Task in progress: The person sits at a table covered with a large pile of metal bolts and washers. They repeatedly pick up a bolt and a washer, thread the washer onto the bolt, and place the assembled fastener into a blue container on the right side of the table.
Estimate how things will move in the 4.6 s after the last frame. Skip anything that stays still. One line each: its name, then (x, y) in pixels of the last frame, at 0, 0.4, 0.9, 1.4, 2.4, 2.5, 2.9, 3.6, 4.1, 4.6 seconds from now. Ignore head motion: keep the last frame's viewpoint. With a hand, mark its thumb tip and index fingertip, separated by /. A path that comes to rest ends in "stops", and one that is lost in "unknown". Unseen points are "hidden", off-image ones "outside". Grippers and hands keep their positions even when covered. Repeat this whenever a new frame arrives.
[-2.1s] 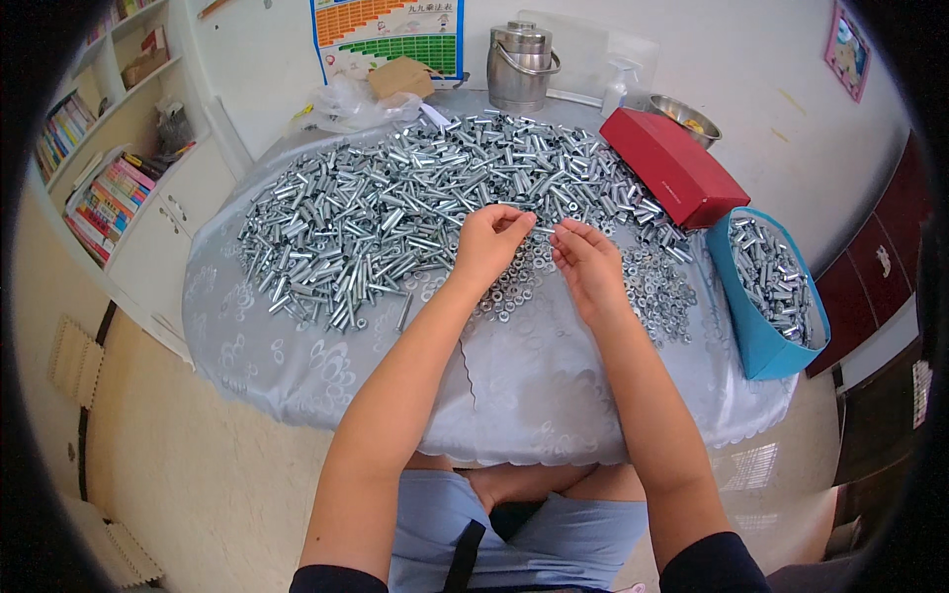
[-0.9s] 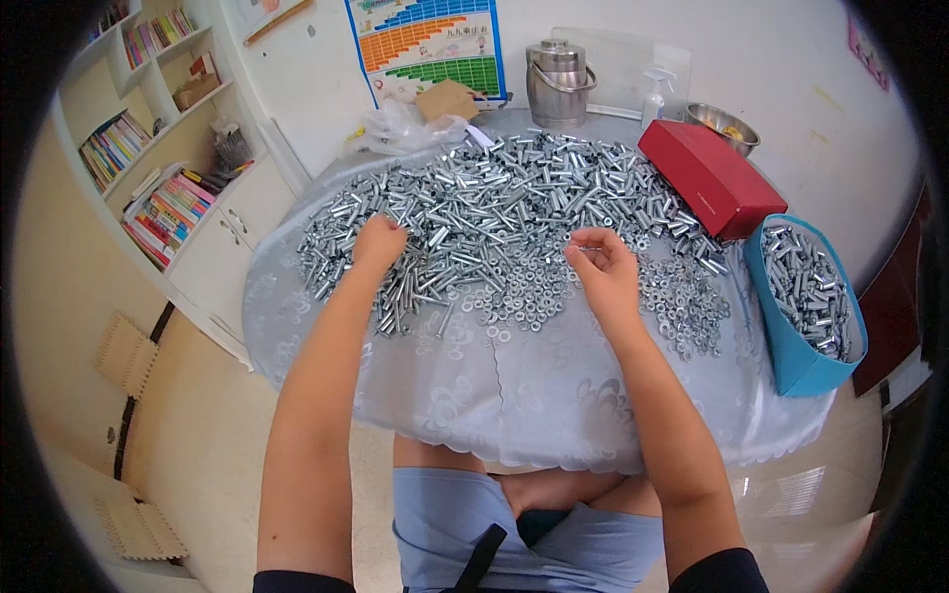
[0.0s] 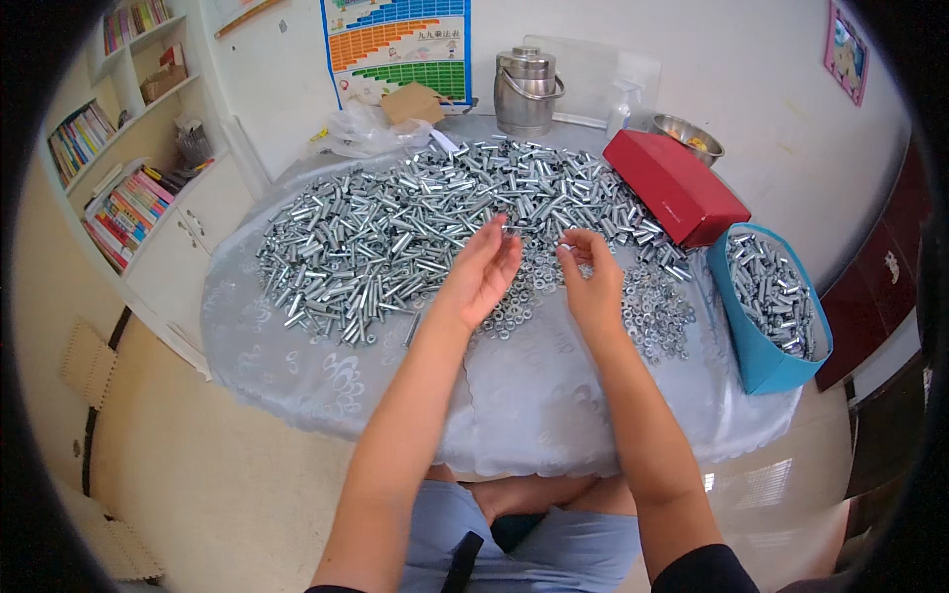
silver threaded bolt: (569, 248) (572, 257) (585, 262) (565, 264) (561, 259) (560, 260) (557, 264) (553, 265) (552, 262) (543, 259)
silver metal sleeve: (509, 231) (526, 273) (542, 289) hidden hidden hidden hidden hidden hidden hidden
left hand: (498, 224)/(507, 224) (527, 256)/(537, 247) (546, 272)/(558, 261) (558, 277)/(560, 275) (554, 276)/(544, 264) (554, 276)/(543, 265) (561, 281)/(547, 268) (555, 276)/(545, 265) (556, 275)/(546, 265) (547, 268)/(538, 258)
right hand: (562, 251)/(570, 235) (584, 236)/(589, 230) (587, 243)/(581, 244) (573, 249)/(573, 240) (571, 242)/(578, 229) (573, 240)/(581, 228) (569, 243)/(577, 232) (560, 249)/(567, 239) (559, 251)/(562, 241) (555, 253)/(554, 245)

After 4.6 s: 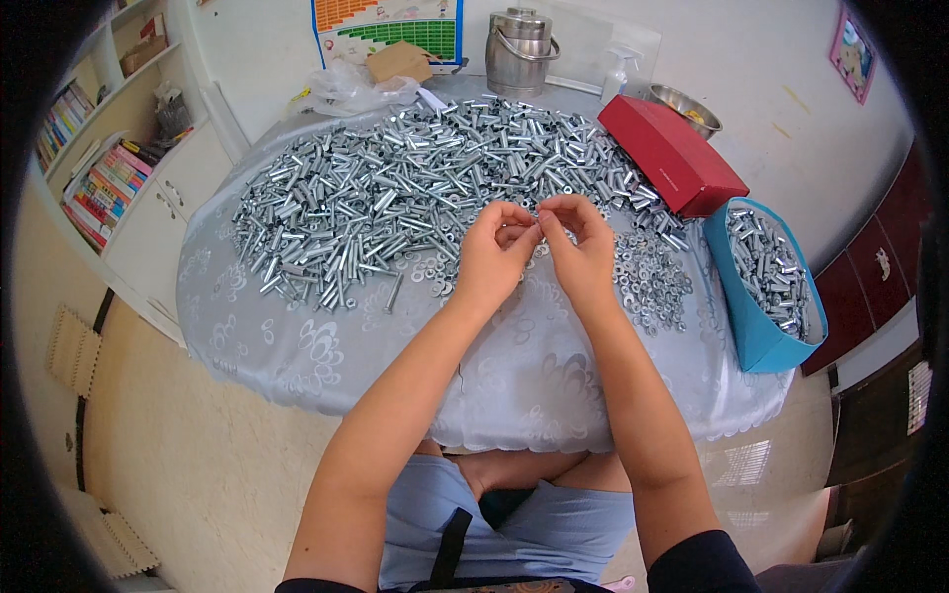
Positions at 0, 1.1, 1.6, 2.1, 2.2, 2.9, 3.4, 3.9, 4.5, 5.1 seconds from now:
silver threaded bolt: (535, 219) (507, 227) (535, 228) (529, 228) (523, 217) (499, 216) stops
silver metal sleeve: hidden (497, 215) (522, 234) (522, 234) (513, 227) hidden hidden hidden hidden hidden
left hand: (539, 229)/(530, 218) (483, 198)/(475, 203) (518, 201)/(525, 224) (514, 195)/(509, 247) (499, 192)/(498, 246) (481, 186)/(485, 238) (490, 188)/(498, 240) stops
right hand: (548, 214)/(548, 206) (509, 241)/(516, 240) (551, 215)/(555, 236) (541, 213)/(552, 244) (548, 207)/(555, 235) (549, 256)/(553, 246) (546, 255)/(550, 249) (538, 257)/(551, 250) stops

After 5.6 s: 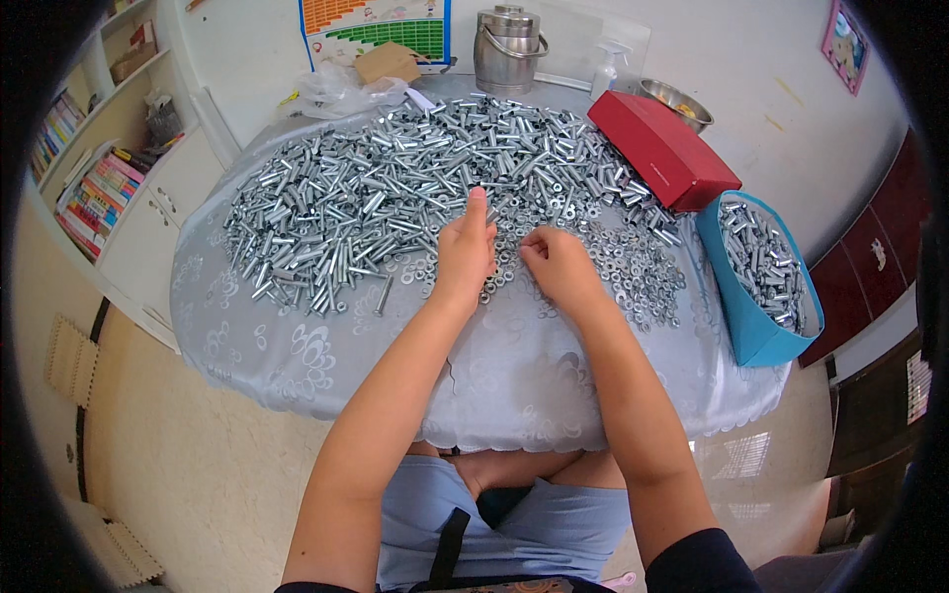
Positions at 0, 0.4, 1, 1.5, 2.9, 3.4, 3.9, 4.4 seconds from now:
silver threaded bolt: (496, 216) (500, 217) (514, 223) (509, 221) (478, 214) (471, 213) stops
flat metal washer: (523, 245) (535, 203) (527, 211) (513, 218) (478, 213) (471, 212) stops
right hand: (529, 250)/(529, 247) (542, 203)/(532, 203) (538, 209)/(528, 211) (518, 216)/(514, 215) (510, 296)/(502, 279) (504, 303)/(484, 290) (500, 303)/(482, 297) (497, 306)/(485, 296)

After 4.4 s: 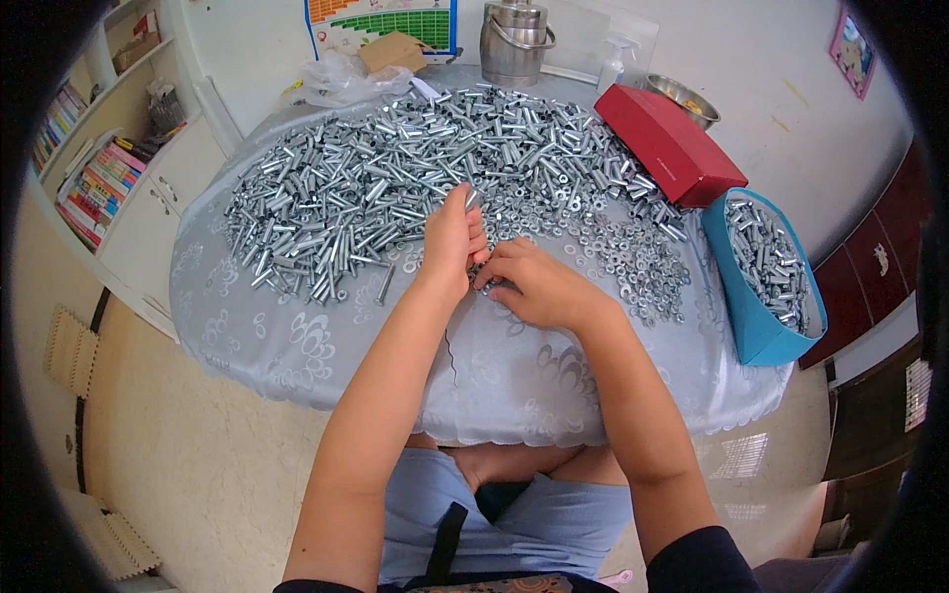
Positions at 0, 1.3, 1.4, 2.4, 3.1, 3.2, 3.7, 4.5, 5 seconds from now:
silver threaded bolt: (472, 200) (501, 211) (502, 211) (507, 217) (520, 231) (519, 232) (515, 231) (511, 225) (509, 219)
flat metal washer: (472, 199) (500, 211) (500, 211) (506, 217) hidden hidden hidden (511, 225) (512, 219)
small silver nut: (485, 288) (518, 201) (518, 201) (518, 212) (529, 233) (526, 234) (524, 233) (520, 223) (520, 219)
left hand: (464, 186)/(461, 223) (493, 196)/(492, 229) (493, 196)/(493, 229) (493, 201)/(489, 243) (508, 210)/(496, 242) (506, 209)/(495, 243) (503, 205)/(494, 240) (498, 203)/(492, 235) (491, 199)/(485, 235)
right hand: (499, 297)/(487, 287) (523, 209)/(522, 197) (522, 209)/(521, 198) (521, 208)/(525, 214) (530, 202)/(550, 258) (533, 200)/(548, 261) (531, 204)/(528, 255) (520, 215)/(520, 221) (516, 235)/(525, 233)

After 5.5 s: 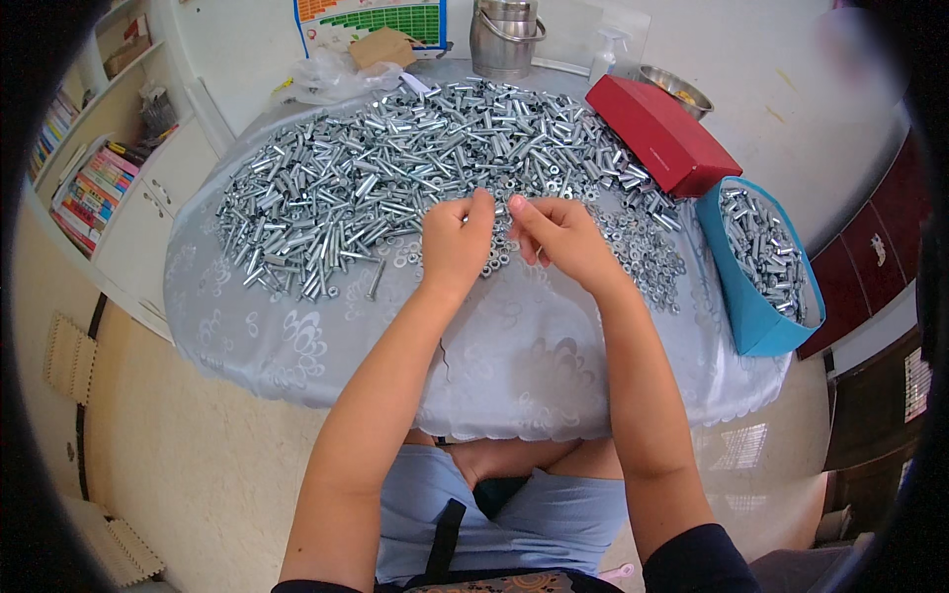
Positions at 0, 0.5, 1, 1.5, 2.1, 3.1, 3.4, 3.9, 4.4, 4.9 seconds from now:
silver threaded bolt: (500, 216) (496, 211) (495, 217) (500, 218) (501, 231) (512, 226) (525, 207) hidden hidden hidden
silver metal sleeve: hidden hidden hidden hidden hidden (510, 226) (519, 206) hidden hidden hidden
flat metal washer: (501, 216) (497, 211) hidden hidden hidden hidden (538, 209) hidden hidden hidden
small silver nut: (510, 216) (504, 210) (500, 213) (514, 218) (508, 231) (523, 227) (544, 210) hidden hidden hidden
left hand: (482, 191)/(477, 228) (481, 192)/(476, 227) (483, 192)/(478, 228) (487, 197)/(483, 230) (487, 201)/(481, 232) (498, 199)/(491, 233) (492, 190)/(491, 231) (490, 186)/(495, 226) (478, 185)/(483, 210) (390, 147)/(393, 144)
right hand: (507, 221)/(510, 223) (513, 200)/(509, 210) (507, 200)/(506, 230) (497, 216)/(526, 250) (503, 206)/(525, 261) (513, 193)/(538, 248) (537, 180)/(553, 225) (702, 154)/(663, 145) (572, 189)/(574, 190) (547, 212)/(548, 196)

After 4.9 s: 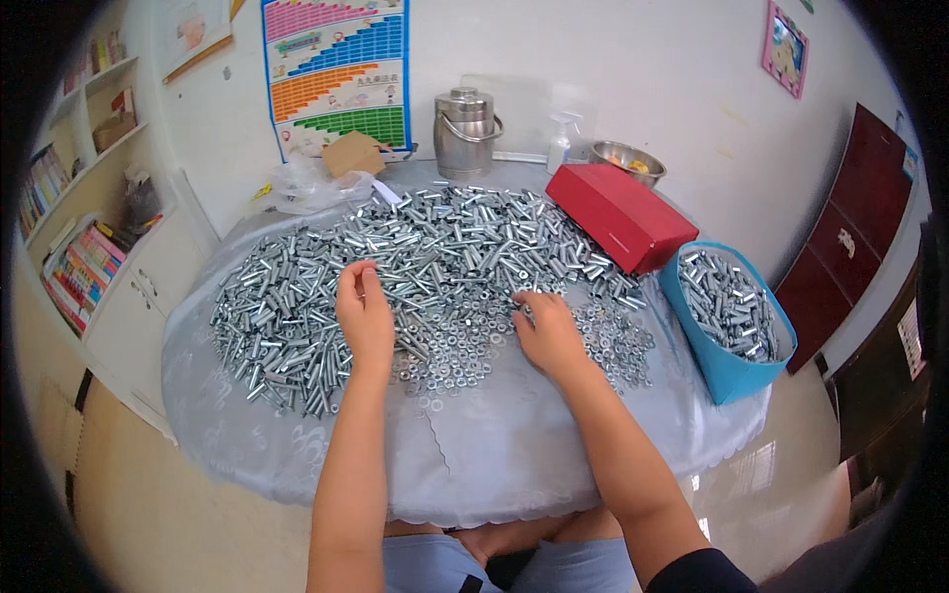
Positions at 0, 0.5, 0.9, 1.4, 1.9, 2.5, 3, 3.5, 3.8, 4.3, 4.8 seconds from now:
silver threaded bolt: hidden hidden hidden hidden hidden hidden (464, 269) (463, 303) (508, 298) (507, 308) (508, 318)
left hand: (370, 271)/(372, 267) (403, 287)/(401, 282) (424, 295)/(417, 284) (448, 282)/(462, 265) (446, 282)/(454, 269) (445, 276)/(440, 273) (461, 274)/(464, 277) (464, 314)/(477, 314) (464, 311)/(484, 309) (465, 318)/(471, 314) (491, 329)/(486, 324)
right hand: (519, 315)/(519, 300) (504, 313)/(505, 290) (534, 297)/(544, 270) (520, 305)/(527, 281) (508, 312)/(514, 285) (512, 311)/(521, 279) (500, 323)/(507, 281) (489, 335)/(486, 307) (516, 300)/(517, 289) (525, 292)/(519, 287) (517, 298)/(508, 295)

